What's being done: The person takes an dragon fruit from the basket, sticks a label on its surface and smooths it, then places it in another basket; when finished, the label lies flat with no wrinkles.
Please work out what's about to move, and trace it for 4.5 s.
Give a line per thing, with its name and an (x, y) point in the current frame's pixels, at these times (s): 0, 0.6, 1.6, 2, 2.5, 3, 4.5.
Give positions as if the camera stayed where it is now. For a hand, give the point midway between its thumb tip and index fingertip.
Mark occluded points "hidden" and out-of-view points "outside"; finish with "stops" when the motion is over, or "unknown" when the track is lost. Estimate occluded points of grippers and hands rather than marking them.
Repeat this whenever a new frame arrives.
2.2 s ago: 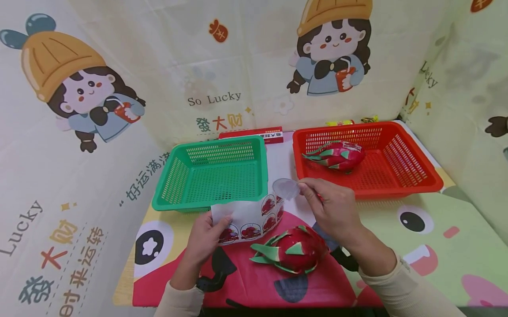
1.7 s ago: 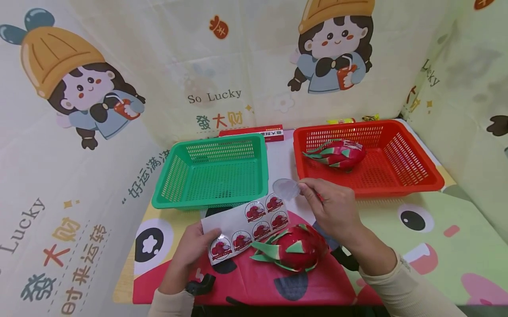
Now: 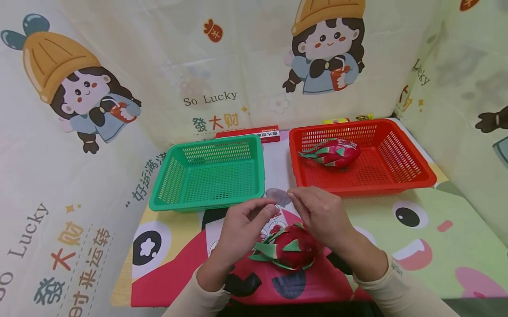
round fruit label sticker: (278, 196) (279, 193) (297, 198) (309, 208) (316, 224) (317, 239) (315, 239)
left hand: (276, 208) (277, 204) (289, 206) (301, 214) (310, 228) (313, 244) (311, 238)
right hand: (287, 199) (276, 210) (307, 198) (319, 207) (324, 223) (324, 239) (322, 240)

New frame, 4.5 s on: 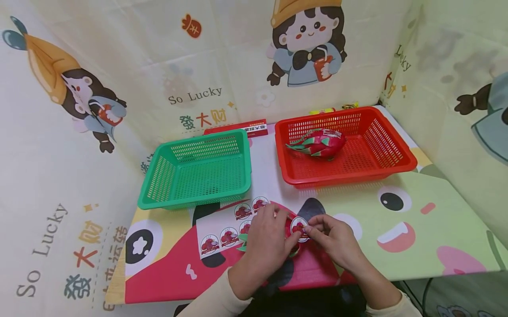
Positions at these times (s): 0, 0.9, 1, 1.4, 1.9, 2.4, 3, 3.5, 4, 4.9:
left hand: (296, 228) (298, 226) (297, 227) (296, 228) (294, 226) (297, 233) (293, 228) (293, 228) (291, 225) (291, 190)
right hand: (308, 230) (303, 227) (303, 226) (303, 224) (306, 224) (307, 235) (306, 231) (306, 226) (305, 226) (295, 231)

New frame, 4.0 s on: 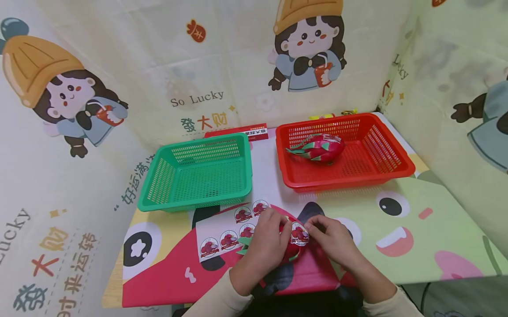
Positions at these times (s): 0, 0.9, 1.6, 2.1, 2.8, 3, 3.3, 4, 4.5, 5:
round fruit label sticker: (298, 234) (298, 235) (298, 234) (296, 235) (299, 233) (304, 232) (320, 226) (354, 211) (371, 180) (366, 145)
pink dragon fruit: (287, 240) (285, 239) (283, 239) (281, 240) (284, 240) (289, 239) (302, 233) (333, 218) (348, 189) (343, 152)
left hand: (292, 228) (292, 192) (287, 174) stops
right hand: (306, 229) (295, 233) (289, 240) (282, 240) (286, 241) (292, 241) (306, 235) (339, 220) (355, 187) (352, 151)

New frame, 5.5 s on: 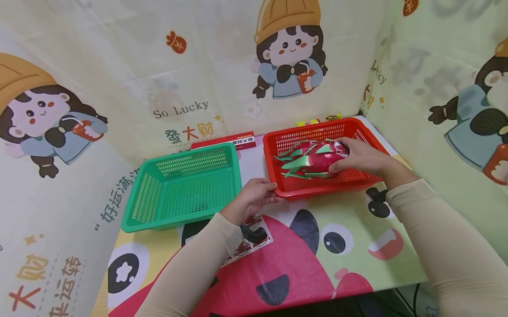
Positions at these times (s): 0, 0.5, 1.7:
round fruit label sticker: (341, 149) (327, 161) (320, 168)
pink dragon fruit: (322, 159) (316, 172) (314, 175)
right hand: (332, 156) (323, 168) (323, 173)

